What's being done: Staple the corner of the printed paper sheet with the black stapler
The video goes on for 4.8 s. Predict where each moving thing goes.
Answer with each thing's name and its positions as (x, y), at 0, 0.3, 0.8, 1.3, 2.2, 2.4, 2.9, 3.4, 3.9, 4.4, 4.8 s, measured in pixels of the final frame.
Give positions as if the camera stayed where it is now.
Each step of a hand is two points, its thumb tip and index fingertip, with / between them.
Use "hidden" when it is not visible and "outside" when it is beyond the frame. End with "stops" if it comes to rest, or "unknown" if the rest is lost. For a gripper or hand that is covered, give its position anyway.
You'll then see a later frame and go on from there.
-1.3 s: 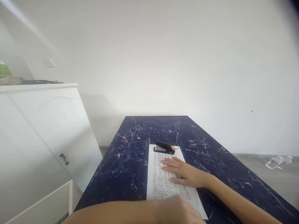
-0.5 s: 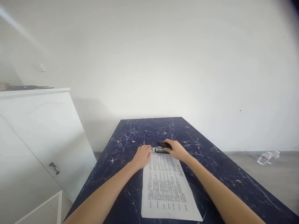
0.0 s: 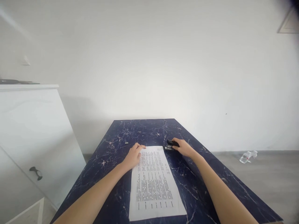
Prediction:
black stapler: (171, 146) (171, 146) (167, 147) (168, 146) (166, 149) (166, 150) (168, 149) (170, 149) (171, 149) (168, 148) (171, 144)
right hand: (174, 147)/(172, 145) (173, 148)/(171, 146) (169, 149)/(166, 146) (170, 149)/(166, 146) (166, 138)/(164, 143) (161, 139)/(161, 145) (160, 142)/(161, 147) (159, 143)/(161, 147) (157, 145)/(159, 148) (167, 150)/(165, 147) (172, 143)/(170, 139)

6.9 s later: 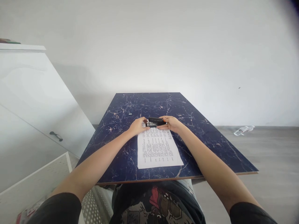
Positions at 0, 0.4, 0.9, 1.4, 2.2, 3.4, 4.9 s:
black stapler: (156, 123) (157, 123) (157, 116) (152, 120) (153, 123) stops
left hand: (149, 129)/(148, 123) (149, 128)/(148, 123) (145, 117)/(144, 117) (140, 115)/(143, 117) (141, 115)/(143, 113) (143, 117)/(142, 117) (135, 120)/(139, 119)
right hand: (162, 118)/(159, 118) (161, 117)/(159, 119) (159, 119)/(160, 115) (157, 122)/(153, 121) (155, 125)/(156, 122) (176, 114)/(176, 112) (170, 118)/(166, 118)

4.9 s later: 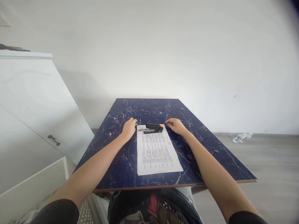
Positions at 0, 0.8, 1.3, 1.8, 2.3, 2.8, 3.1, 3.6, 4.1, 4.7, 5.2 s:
left hand: (135, 125)/(138, 124) (145, 126)/(145, 124) (146, 132)/(146, 130) (146, 132)/(146, 130) (145, 132)/(145, 130) (145, 131)/(145, 129) (145, 131)/(145, 130) (145, 132)/(145, 131) (139, 131)/(144, 128) (144, 130)/(146, 125) (145, 129)/(147, 125)
right hand: (169, 124)/(165, 124) (172, 126)/(164, 126) (171, 126)/(164, 126) (171, 126)/(164, 127) (170, 126)/(164, 126) (171, 126)/(164, 126) (171, 126)/(164, 127) (170, 126)/(164, 127) (162, 128)/(160, 125) (160, 130)/(159, 128) (160, 130)/(159, 129)

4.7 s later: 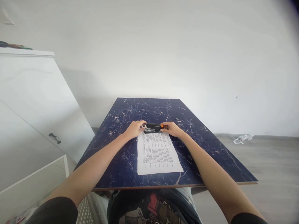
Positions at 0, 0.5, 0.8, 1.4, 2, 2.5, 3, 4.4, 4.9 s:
black stapler: (154, 128) (154, 128) (154, 128) (154, 128) (165, 129) (190, 129) stops
printed paper sheet: (157, 149) (157, 149) (157, 149) (155, 148) (171, 148) (198, 148) (200, 149) stops
left hand: (144, 129)/(147, 125) (145, 129)/(147, 125) (146, 129)/(146, 124) (145, 127)/(146, 125) (139, 125)/(144, 125) (140, 126)/(145, 127) (144, 127)/(145, 128) stops
right hand: (161, 130)/(160, 128) (161, 130)/(159, 128) (161, 130)/(159, 128) (159, 130)/(159, 125) (170, 130)/(167, 126) (194, 133)/(192, 128) (156, 126)/(157, 128) (148, 132)/(149, 133) (194, 117)/(191, 119)

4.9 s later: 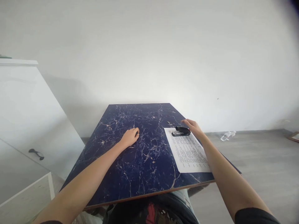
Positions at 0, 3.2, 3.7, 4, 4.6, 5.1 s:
black stapler: (181, 131) (117, 133) (132, 134) (139, 137) (162, 127) (161, 128)
printed paper sheet: (188, 150) (118, 153) (134, 156) (143, 163) (146, 159) (145, 160)
left hand: (138, 134)/(139, 134) (173, 223)/outside (185, 215)/(191, 213) (131, 117)/(134, 118) (139, 135)/(137, 133) (141, 135)/(141, 130)
right hand: (184, 119)/(181, 122) (117, 135)/(115, 131) (133, 137)/(130, 133) (140, 139)/(140, 136) (163, 130)/(162, 127) (161, 131)/(160, 128)

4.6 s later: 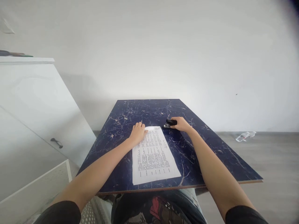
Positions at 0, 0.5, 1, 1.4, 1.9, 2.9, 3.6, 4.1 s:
black stapler: (171, 124) (170, 125) (168, 125) (168, 125) (166, 125) (164, 125) (161, 124) (159, 125)
left hand: (147, 131)/(145, 129) (149, 131)/(149, 126) (149, 131)/(150, 128) stops
right hand: (171, 127)/(171, 124) (169, 128)/(168, 125) (167, 128)/(166, 125) (167, 129)/(165, 125) (161, 126)/(161, 124) (159, 126)/(159, 124) (157, 119)/(155, 123) (157, 120)/(157, 124)

